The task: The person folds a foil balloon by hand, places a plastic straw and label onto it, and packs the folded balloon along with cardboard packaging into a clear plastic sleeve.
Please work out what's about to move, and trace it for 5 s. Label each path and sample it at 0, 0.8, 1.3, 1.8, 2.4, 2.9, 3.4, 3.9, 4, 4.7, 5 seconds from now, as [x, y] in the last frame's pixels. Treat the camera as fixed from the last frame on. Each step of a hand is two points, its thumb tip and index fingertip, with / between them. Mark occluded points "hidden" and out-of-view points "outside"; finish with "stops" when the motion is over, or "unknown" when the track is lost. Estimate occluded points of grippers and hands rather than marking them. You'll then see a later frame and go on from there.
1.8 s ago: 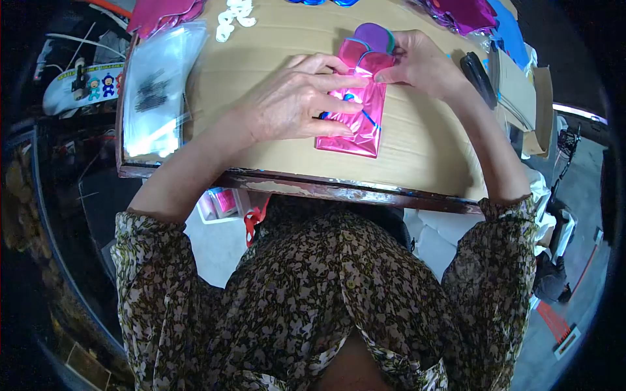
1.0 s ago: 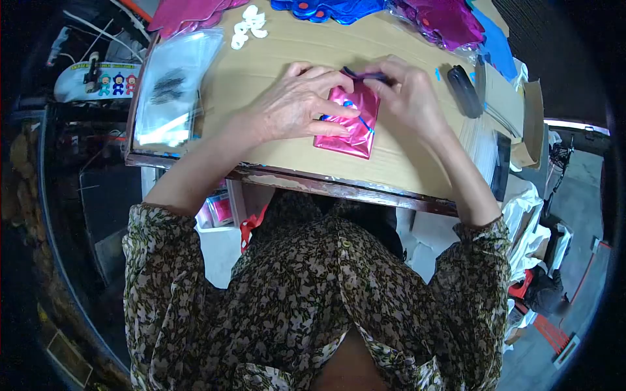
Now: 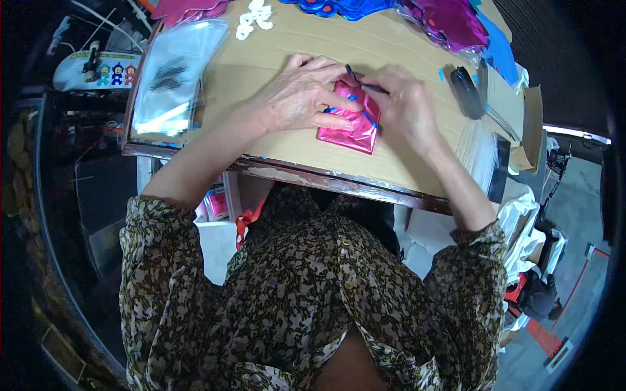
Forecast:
pink foil balloon: [352, 115] [352, 116] [362, 116] [361, 117] [362, 118] [367, 118] [370, 120] [366, 114] [366, 114] [367, 114] [355, 106]
left hand: [341, 126]/[354, 108] [339, 123]/[352, 91] [343, 127]/[361, 101] [347, 132]/[357, 122] [346, 136]/[357, 125] [348, 135]/[359, 125] [352, 137]/[364, 127] [350, 130]/[359, 117] [351, 129]/[359, 116] [363, 92]/[357, 65] [353, 102]/[345, 70]
right hand: [371, 93]/[366, 81] [364, 132]/[363, 105] [362, 152]/[364, 120] [394, 115]/[390, 94] [388, 106]/[387, 95] [395, 96]/[402, 82] [388, 89]/[411, 68] [365, 142]/[375, 127] [358, 151]/[368, 131] [363, 150]/[370, 127] [354, 139]/[358, 119]

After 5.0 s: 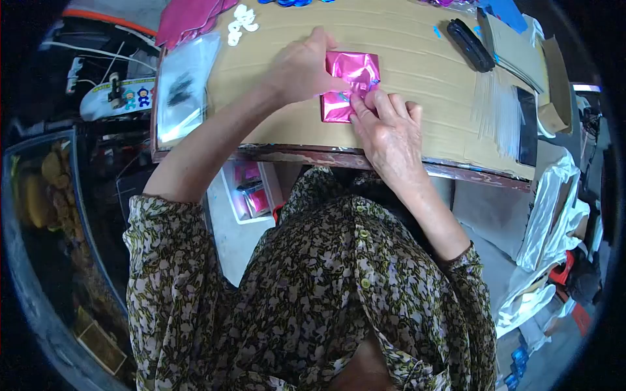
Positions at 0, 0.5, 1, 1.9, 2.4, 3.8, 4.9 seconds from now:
pink foil balloon: [351, 87] [341, 80] [427, 81] [535, 191] [535, 173] [334, 94] [343, 65]
cardboard card with blue barcode flap: hidden hidden hidden [505, 41] outside [355, 79] [355, 79]
left hand: [348, 83]/[333, 54] [337, 86]/[331, 58] [428, 95]/[428, 59] [508, 54]/[501, 49] [431, 6]/outside [310, 118]/[311, 108] [314, 111]/[326, 82]
right hand: [356, 122]/[357, 100] [346, 109]/[348, 91] [432, 102]/[426, 93] [527, 203]/[532, 194] [528, 185]/[533, 172] [363, 126]/[361, 107] [382, 102]/[376, 88]

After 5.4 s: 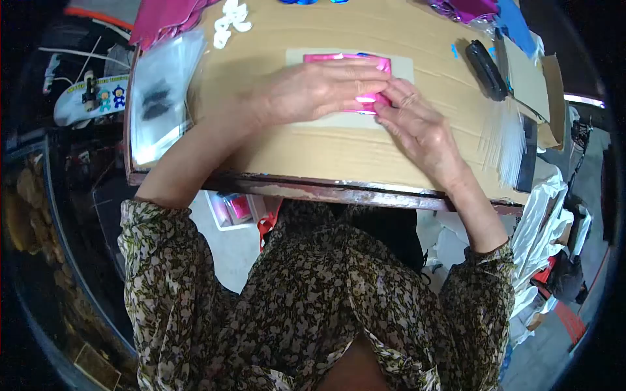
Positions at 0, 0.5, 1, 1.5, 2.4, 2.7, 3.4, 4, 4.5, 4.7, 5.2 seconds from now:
pink foil balloon: [348, 83] [367, 89] stops
clear plastic straw: hidden hidden hidden [435, 182] [393, 135] [366, 134] [389, 146] [402, 138] [427, 130] [388, 115] [374, 133]
left hand: [358, 108]/[388, 90] [356, 108]/[395, 84] [369, 104]/[397, 88] [374, 104]/[398, 85] [374, 110]/[399, 88] [375, 108]/[397, 88] [375, 112]/[398, 89] [374, 115]/[401, 94] [370, 115]/[397, 96] [371, 113]/[400, 94] [375, 112]/[400, 92]
right hand: [382, 119]/[377, 105] [441, 129]/[442, 117] [490, 129]/[497, 135] [434, 181]/[442, 169] [396, 154]/[399, 153] [372, 153]/[377, 152] [390, 157]/[396, 162] [402, 152]/[408, 157] [426, 138]/[429, 128] [394, 122]/[398, 114] [394, 134]/[392, 122]

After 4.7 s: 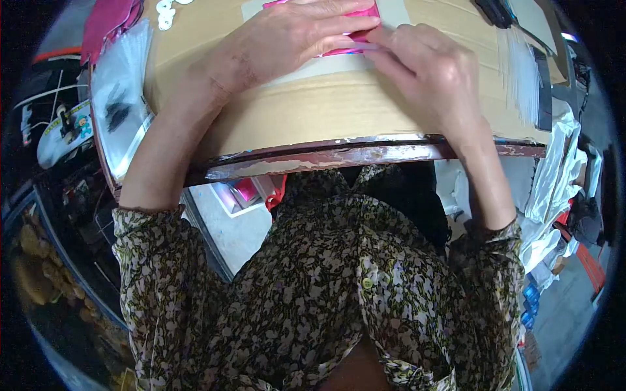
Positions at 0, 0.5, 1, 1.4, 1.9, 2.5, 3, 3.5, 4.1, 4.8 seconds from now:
pink foil balloon: [328, 25] [332, 24] [336, 27] [334, 34] [329, 42] [336, 54] [329, 46] [331, 42] [334, 42] [335, 50]
clear plastic straw: [367, 47] [355, 72] [384, 62] [415, 111] [415, 113] outside outside outside outside outside
left hand: [345, 49]/[376, 19] [350, 47]/[376, 17] [354, 57]/[380, 24] [351, 66]/[378, 29] [351, 79]/[388, 39] [348, 91]/[397, 69] [335, 75]/[391, 67] [338, 68]/[388, 58] [338, 68]/[389, 60] [349, 82]/[392, 69]
right hand: [377, 54]/[380, 43] [381, 68]/[374, 53] [391, 70]/[383, 50] [414, 82]/[392, 59] [415, 93]/[387, 59] [379, 18]/[362, 8] [367, 10]/[354, 1] [363, 8]/[348, 0] [365, 3]/[358, 1] [370, 1]/outside

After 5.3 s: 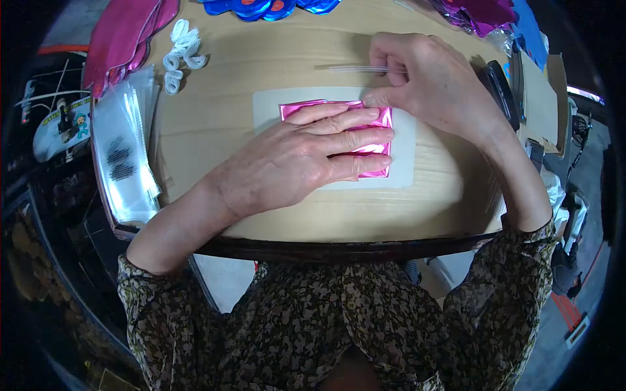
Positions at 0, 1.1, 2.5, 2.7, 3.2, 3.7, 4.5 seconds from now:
pink foil balloon: [339, 140] [337, 129] [349, 149] [352, 157] [356, 159] [350, 150] [348, 106]
clear plastic straw: [368, 68] [351, 73] hidden hidden [281, 70] hidden hidden
left hand: [347, 175]/[383, 165] [347, 157]/[389, 149] [352, 175]/[389, 168] [347, 171]/[385, 164] [348, 161]/[387, 153] [357, 174]/[392, 170] [349, 131]/[386, 120]
right hand: [384, 85]/[392, 69] [356, 85]/[332, 85] [345, 99]/[336, 109] [339, 95]/[338, 107] [328, 91]/[341, 97] [367, 97]/[355, 103] [503, 134]/[507, 119]

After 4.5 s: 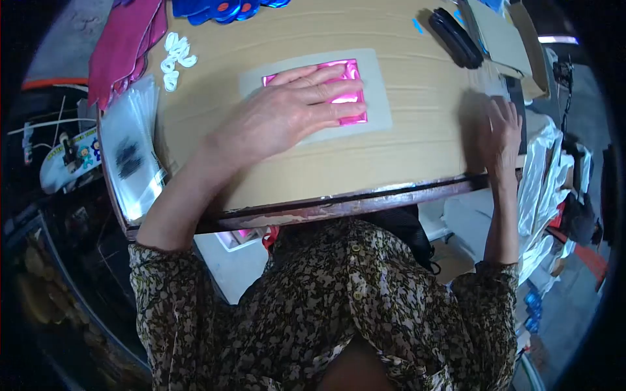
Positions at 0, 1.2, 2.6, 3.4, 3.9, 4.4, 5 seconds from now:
cardboard card with blue barcode flap: [318, 99] [321, 90] [304, 101] [314, 81] [313, 65] [311, 68] [315, 72]
clear plastic straw: hidden hidden hidden hidden hidden [393, 111] [358, 102]
left hand: [329, 126]/[361, 111] [331, 117]/[361, 101] [332, 119]/[340, 80] [343, 99]/[349, 68] [331, 68]/[344, 46] [330, 69]/[338, 47] [339, 69]/[355, 46]
right hand: [480, 105]/[481, 91] [388, 68]/[373, 66] [362, 104]/[352, 78] [368, 94]/[356, 49] [444, 102]/[448, 83] [406, 134]/[411, 124] [361, 120]/[369, 119]

